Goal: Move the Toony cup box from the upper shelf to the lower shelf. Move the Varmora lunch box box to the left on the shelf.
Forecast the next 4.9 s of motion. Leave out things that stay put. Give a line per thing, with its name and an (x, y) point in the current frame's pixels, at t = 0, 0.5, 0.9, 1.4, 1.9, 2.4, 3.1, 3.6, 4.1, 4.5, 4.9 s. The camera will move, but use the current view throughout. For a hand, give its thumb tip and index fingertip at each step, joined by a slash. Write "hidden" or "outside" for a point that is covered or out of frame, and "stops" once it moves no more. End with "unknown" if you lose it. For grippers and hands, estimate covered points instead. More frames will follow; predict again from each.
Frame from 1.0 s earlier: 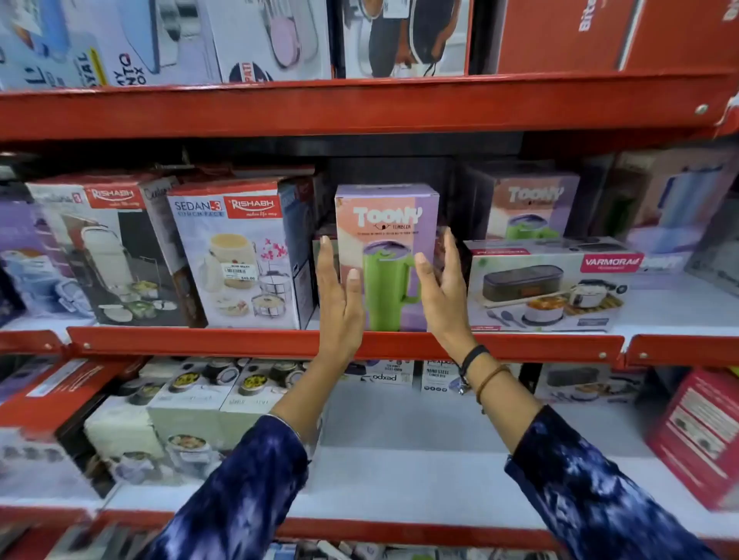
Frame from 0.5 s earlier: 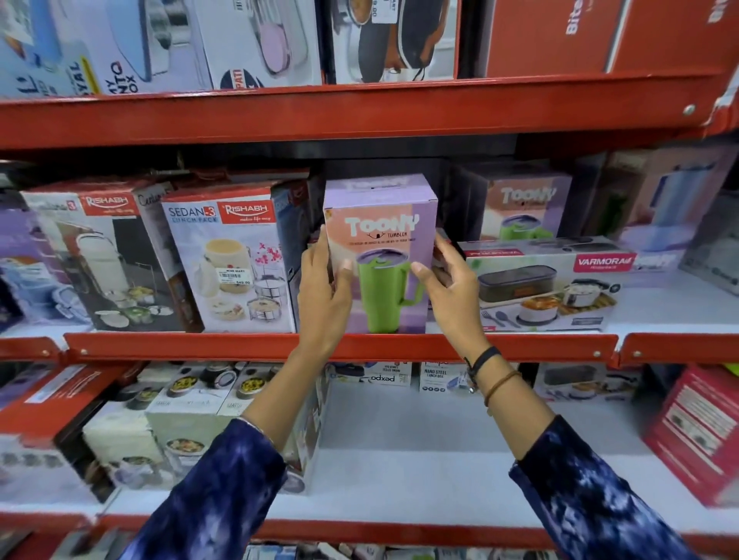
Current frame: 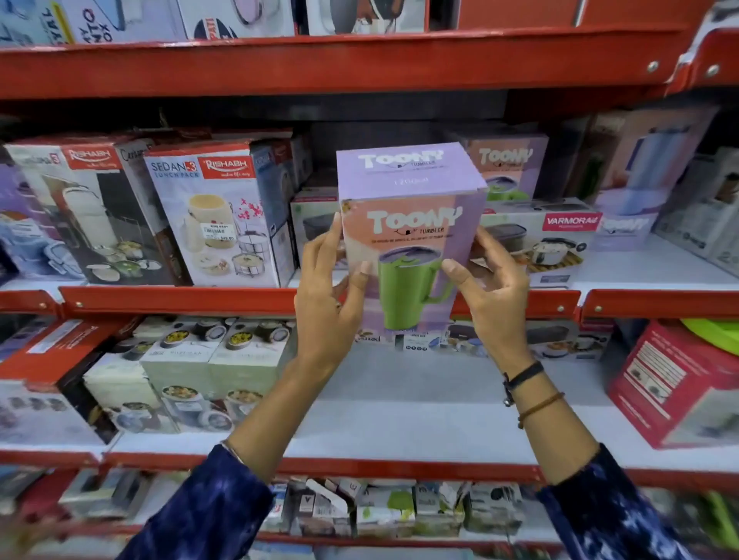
purple Toony tumbler box: (409, 242) (445, 339) (431, 383) (429, 387) stops
white Varmora lunch box carton: (536, 245) (536, 245) (536, 245) (536, 245) (536, 245) (514, 243) (487, 249) (453, 242) (373, 236) (365, 245) (361, 247)
left hand: (361, 259)/(338, 218) (400, 356)/(379, 315) (399, 396)/(390, 364) (399, 400)/(393, 373) (430, 339)/(425, 319) (450, 251)/(430, 233) (397, 247)/(390, 239) (364, 247)/(353, 221) (300, 260)/(300, 206) (310, 258)/(292, 215) (334, 262)/(318, 222)
right hand: (444, 262)/(469, 222) (488, 356)/(506, 316) (459, 401)/(470, 370) (452, 401)/(463, 377) (504, 341)/(511, 327) (569, 245)/(581, 239) (565, 249)/(570, 241) (529, 241)/(542, 229) (433, 244)/(447, 225) (417, 255)/(436, 236) (421, 257)/(444, 242)

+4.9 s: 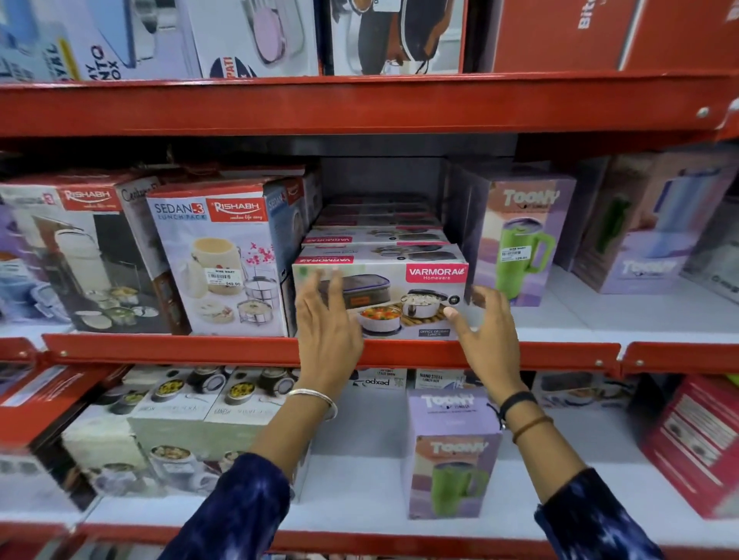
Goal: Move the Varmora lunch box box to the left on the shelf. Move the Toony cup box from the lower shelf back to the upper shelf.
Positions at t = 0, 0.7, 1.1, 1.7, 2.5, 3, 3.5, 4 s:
purple Toony tumbler box: (450, 457) (450, 457) (452, 461) (493, 408) (562, 316) (563, 252) (536, 262) (540, 263)
left hand: (351, 312)/(335, 270) (419, 483)/(394, 443) (415, 489)/(406, 460) (446, 417)/(451, 402) (515, 322)/(495, 299) (515, 282)/(498, 251) (495, 275)/(484, 253) (498, 277)/(484, 245)
right hand: (447, 308)/(471, 290) (485, 471)/(498, 447) (485, 489)/(484, 458) (548, 412)/(550, 388) (609, 331)/(623, 299) (590, 282)/(610, 252) (565, 278)/(575, 258) (567, 278)/(576, 255)

